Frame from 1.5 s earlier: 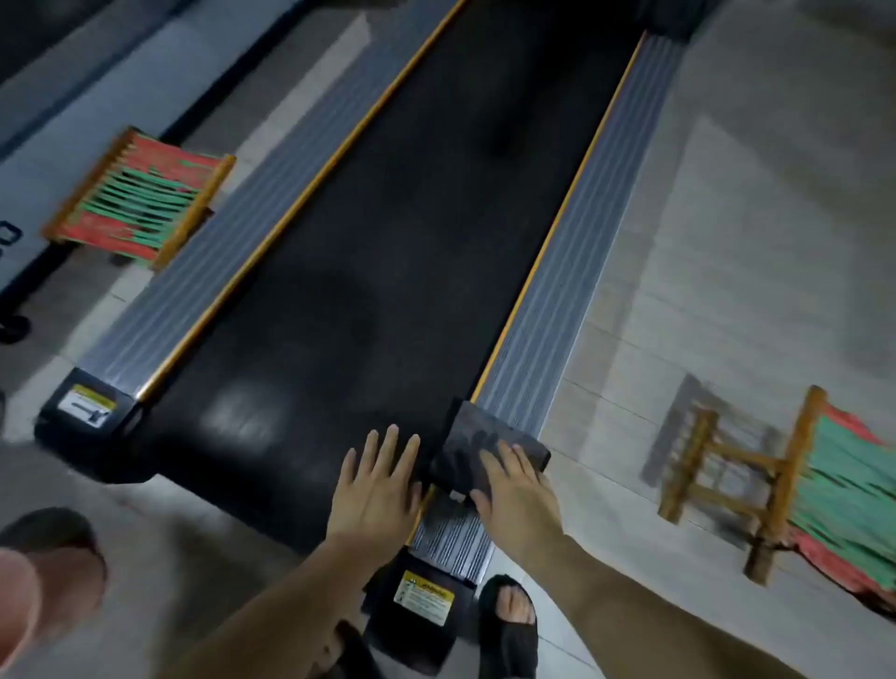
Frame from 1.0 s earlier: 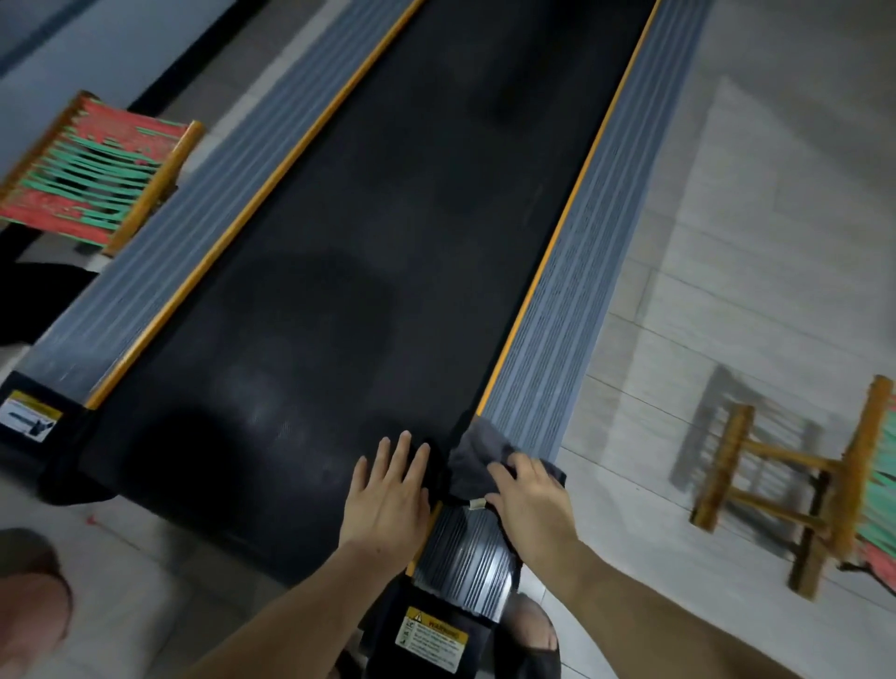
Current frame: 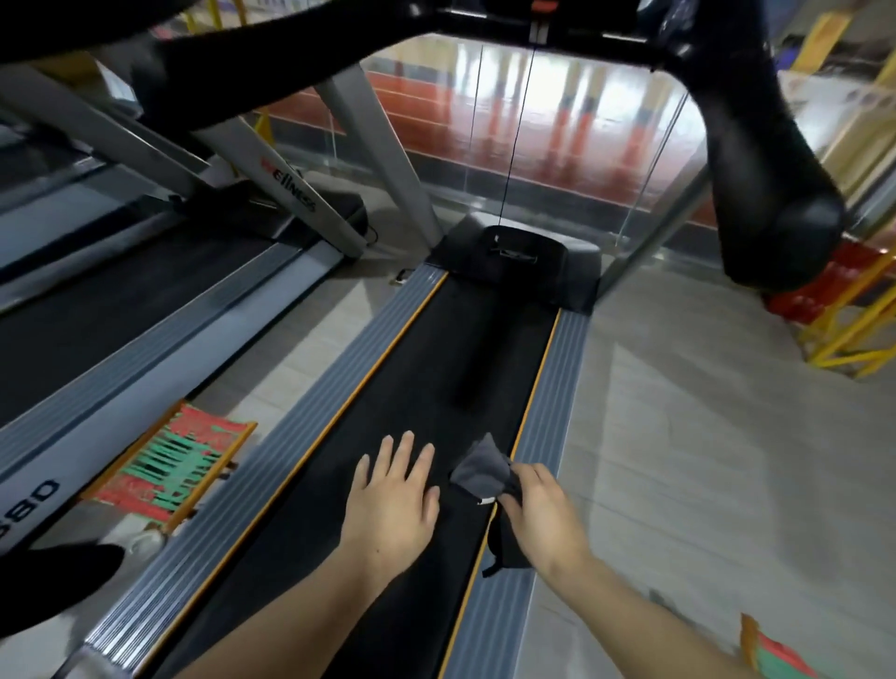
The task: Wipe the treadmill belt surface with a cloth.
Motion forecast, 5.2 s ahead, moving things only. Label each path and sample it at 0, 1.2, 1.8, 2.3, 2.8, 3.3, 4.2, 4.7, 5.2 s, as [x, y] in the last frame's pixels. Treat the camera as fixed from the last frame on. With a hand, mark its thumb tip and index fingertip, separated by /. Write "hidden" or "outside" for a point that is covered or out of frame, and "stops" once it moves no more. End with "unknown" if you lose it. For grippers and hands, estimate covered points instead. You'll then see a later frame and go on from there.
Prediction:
dark gray cloth: [491, 484] [516, 294] [473, 306] [464, 313] [459, 290] [459, 291] [458, 280] [458, 288] [460, 306]
left hand: [433, 485]/[427, 445] [475, 280]/[470, 261] [443, 304]/[445, 292] [432, 309]/[430, 300] [431, 300]/[430, 290] [428, 298]/[429, 288] [428, 296]/[430, 289] [429, 298]/[430, 288] [434, 305]/[435, 297]
right hand: [502, 492]/[507, 472] [526, 298]/[529, 286] [477, 310]/[480, 303] [472, 316]/[473, 306] [465, 290]/[465, 281] [455, 293]/[454, 286] [453, 280]/[453, 278] [456, 287]/[453, 284] [456, 305]/[452, 303]

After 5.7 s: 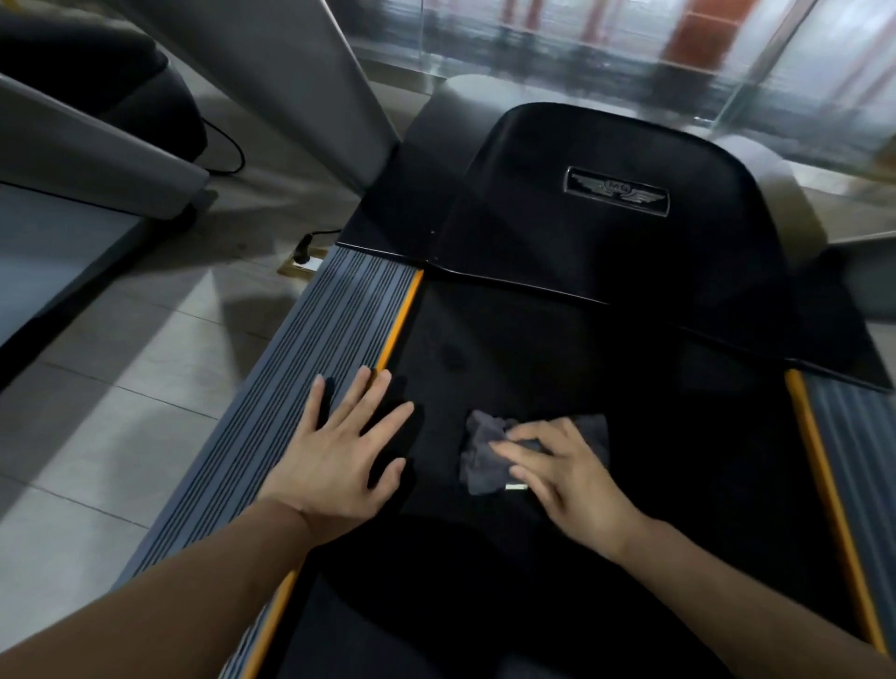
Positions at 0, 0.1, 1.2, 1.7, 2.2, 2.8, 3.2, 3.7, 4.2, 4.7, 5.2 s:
dark gray cloth: [518, 449] [518, 430] [544, 434] [575, 333] [582, 433] [611, 416] [626, 343] [648, 465] [678, 435] [688, 362] [734, 466]
left hand: [397, 460]/[402, 405] [397, 461]/[403, 401] [399, 447]/[401, 388] [397, 446]/[403, 392] [522, 550]/[540, 504] [560, 553]/[564, 510] [564, 556]/[567, 509] [567, 556]/[566, 506] [561, 555]/[556, 514] [631, 546]/[614, 507] [629, 550]/[613, 508]
right hand: [511, 465]/[493, 442] [514, 435]/[496, 415] [558, 443]/[551, 428] [577, 346]/[575, 329] [587, 443]/[580, 423] [613, 426]/[604, 409] [630, 349]/[623, 332] [653, 471]/[638, 457] [677, 449]/[661, 430] [687, 369]/[674, 353] [739, 483]/[717, 459]

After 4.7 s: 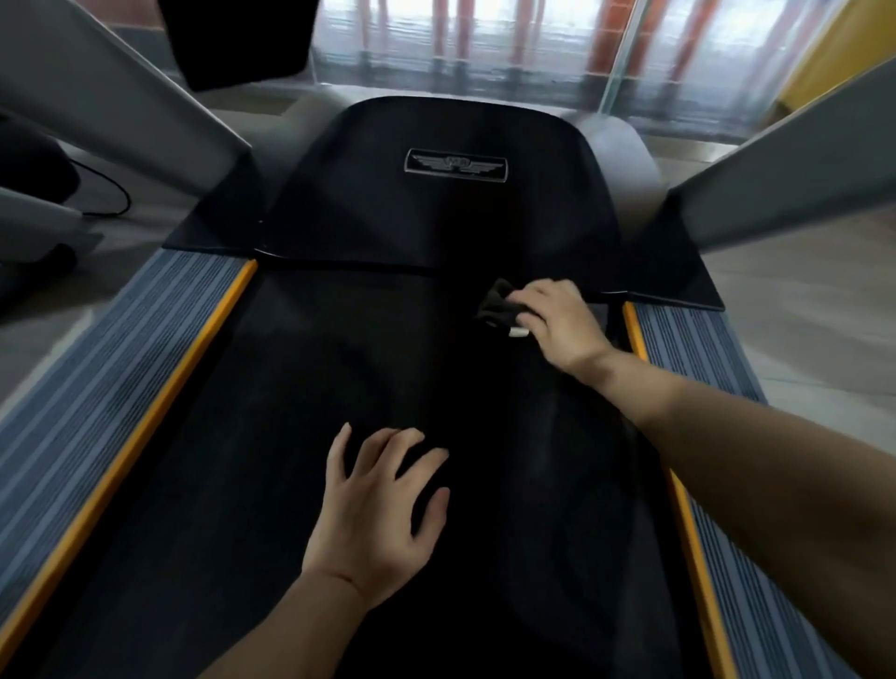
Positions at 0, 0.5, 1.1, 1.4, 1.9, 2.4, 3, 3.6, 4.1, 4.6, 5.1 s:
dark gray cloth: [524, 308] [561, 396] [561, 373] [551, 324] [569, 464] [549, 380] [551, 550] [518, 610] [491, 562] [469, 467] [448, 423]
left hand: [443, 488]/[441, 456] [444, 493]/[442, 457] [444, 497]/[440, 460] [445, 496]/[439, 460] [430, 500]/[431, 475] [399, 568]/[416, 521] [359, 614]/[382, 563] [349, 632]/[376, 571] [353, 608]/[364, 539] [311, 620]/[338, 556] [265, 640]/[296, 570]
right hand: [523, 314]/[512, 302] [570, 412]/[543, 392] [570, 383]/[548, 361] [567, 339]/[548, 323] [580, 486]/[555, 460] [563, 395]/[543, 366] [575, 567]/[548, 533] [517, 636]/[496, 589] [484, 588]/[480, 549] [455, 480]/[441, 439] [439, 419]/[425, 381]

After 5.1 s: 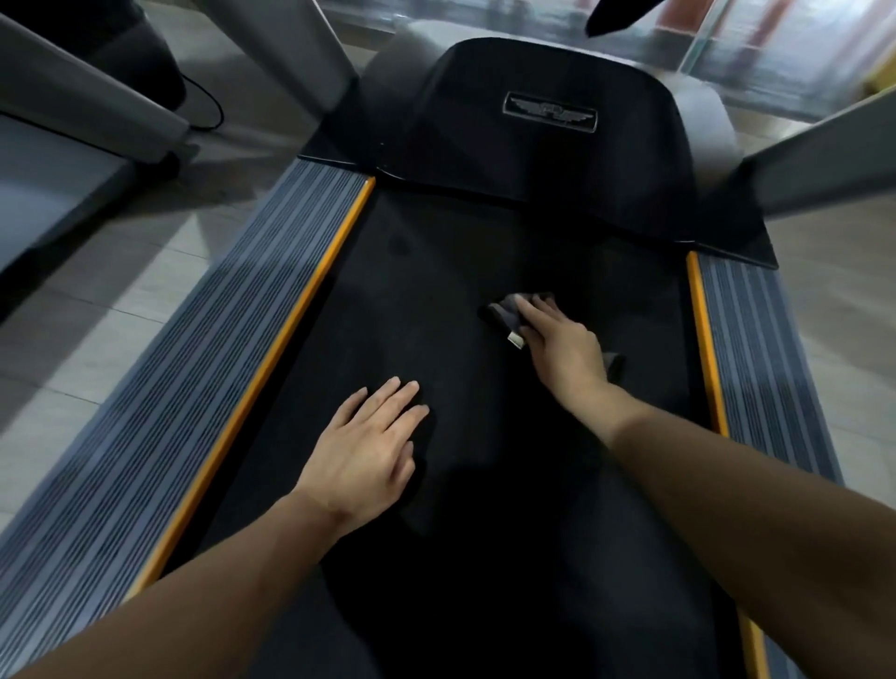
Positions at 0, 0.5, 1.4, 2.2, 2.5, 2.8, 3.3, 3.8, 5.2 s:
dark gray cloth: [535, 325] [507, 349] [436, 397] [401, 355] [381, 355] [367, 327] [346, 361] [339, 347] [320, 444]
left hand: [407, 443]/[420, 408] [394, 445]/[405, 409] [329, 440]/[341, 402] [274, 417]/[273, 362] [265, 412]/[266, 354] [268, 418]/[262, 357] [250, 426]/[252, 361] [246, 427]/[254, 364] [208, 530]/[216, 443]
right hand: [529, 321]/[520, 290] [499, 353]/[483, 324] [431, 414]/[412, 391] [397, 364]/[374, 345] [374, 366]/[356, 345] [359, 331]/[339, 314] [330, 376]/[307, 362] [324, 356]/[308, 343] [307, 460]/[287, 437]

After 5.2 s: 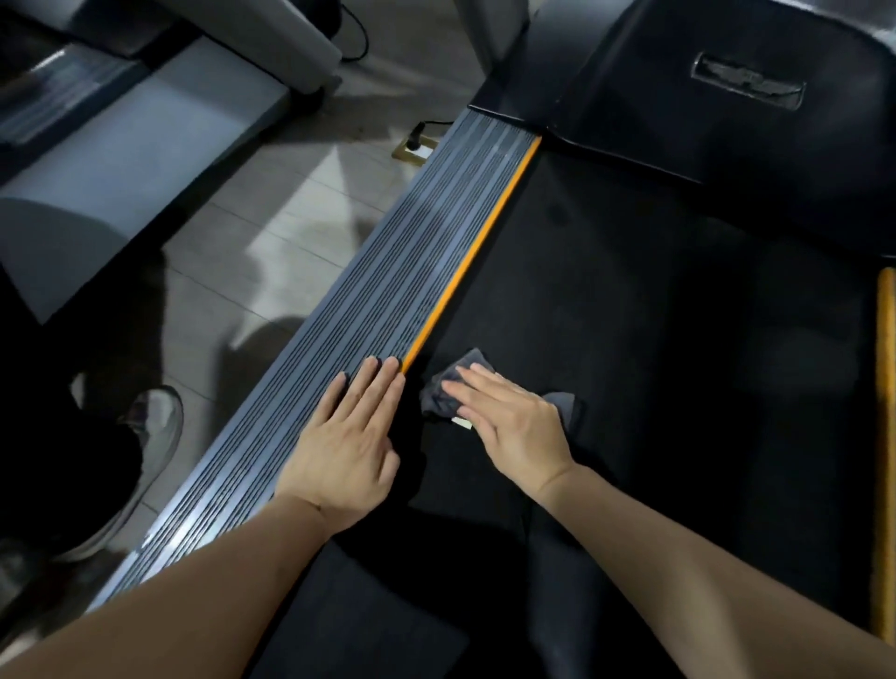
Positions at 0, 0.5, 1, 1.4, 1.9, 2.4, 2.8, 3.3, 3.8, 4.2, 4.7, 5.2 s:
dark gray cloth: [479, 393] [483, 355] [481, 355] [468, 398] [466, 464] [499, 482] [550, 366] [580, 364] [588, 389] [572, 567] [651, 404] [655, 451]
left hand: [386, 445]/[394, 375] [390, 441]/[395, 372] [383, 438]/[391, 371] [388, 436]/[395, 370] [387, 434]/[396, 372] [392, 442]/[397, 371] [393, 442]/[399, 370] [397, 442]/[400, 371] [396, 444]/[399, 373] [398, 450]/[403, 404] [494, 561]/[509, 516] [500, 559]/[513, 519]
right hand: [466, 405]/[452, 382] [473, 358]/[464, 332] [462, 360]/[458, 332] [452, 408]/[438, 380] [433, 481]/[414, 458] [487, 490]/[467, 466] [536, 372]/[525, 347] [574, 365]/[562, 340] [583, 400]/[574, 372] [558, 586]/[543, 556] [644, 400]/[634, 371] [649, 461]/[637, 432]

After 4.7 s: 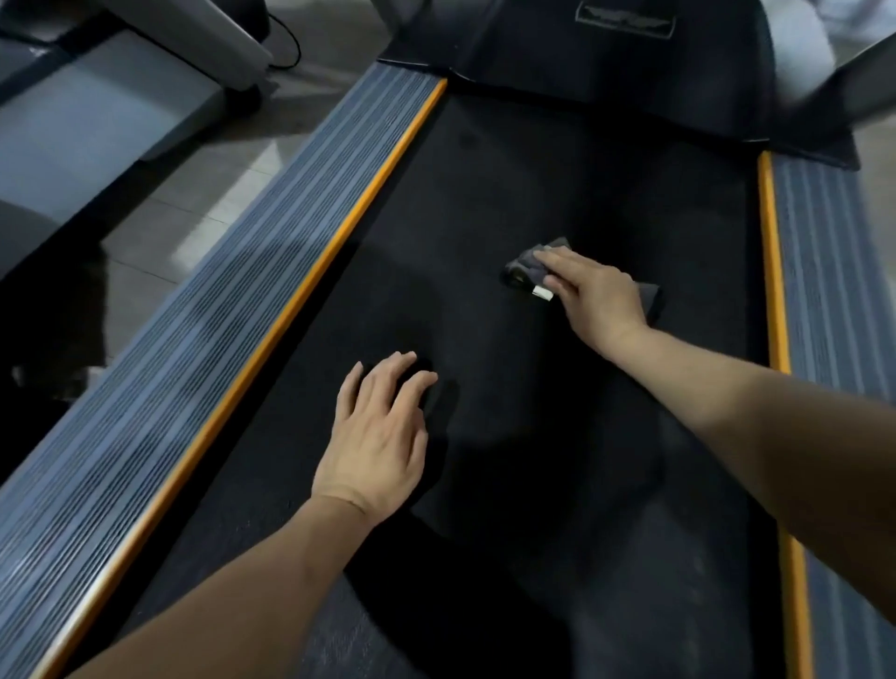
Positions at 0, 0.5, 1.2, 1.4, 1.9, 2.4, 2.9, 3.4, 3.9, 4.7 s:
dark gray cloth: [557, 274] [563, 311] [573, 392] [606, 296] [656, 436] [671, 263] [666, 346] [663, 377] [655, 394] [629, 557]
left hand: [412, 417]/[427, 380] [418, 415]/[432, 383] [430, 422]/[431, 389] [436, 427]/[439, 395] [560, 531]/[549, 482] [550, 548]/[552, 454] [548, 548]/[553, 455] [552, 554]/[556, 454] [554, 553]/[555, 473] [538, 648]/[536, 535]
right hand: [551, 271]/[538, 246] [559, 321]/[544, 296] [567, 406]/[547, 375] [598, 300]/[588, 269] [663, 462]/[654, 408] [689, 278]/[679, 255] [719, 349]/[686, 321] [724, 413]/[699, 378] [712, 428]/[687, 400] [684, 600]/[660, 552]

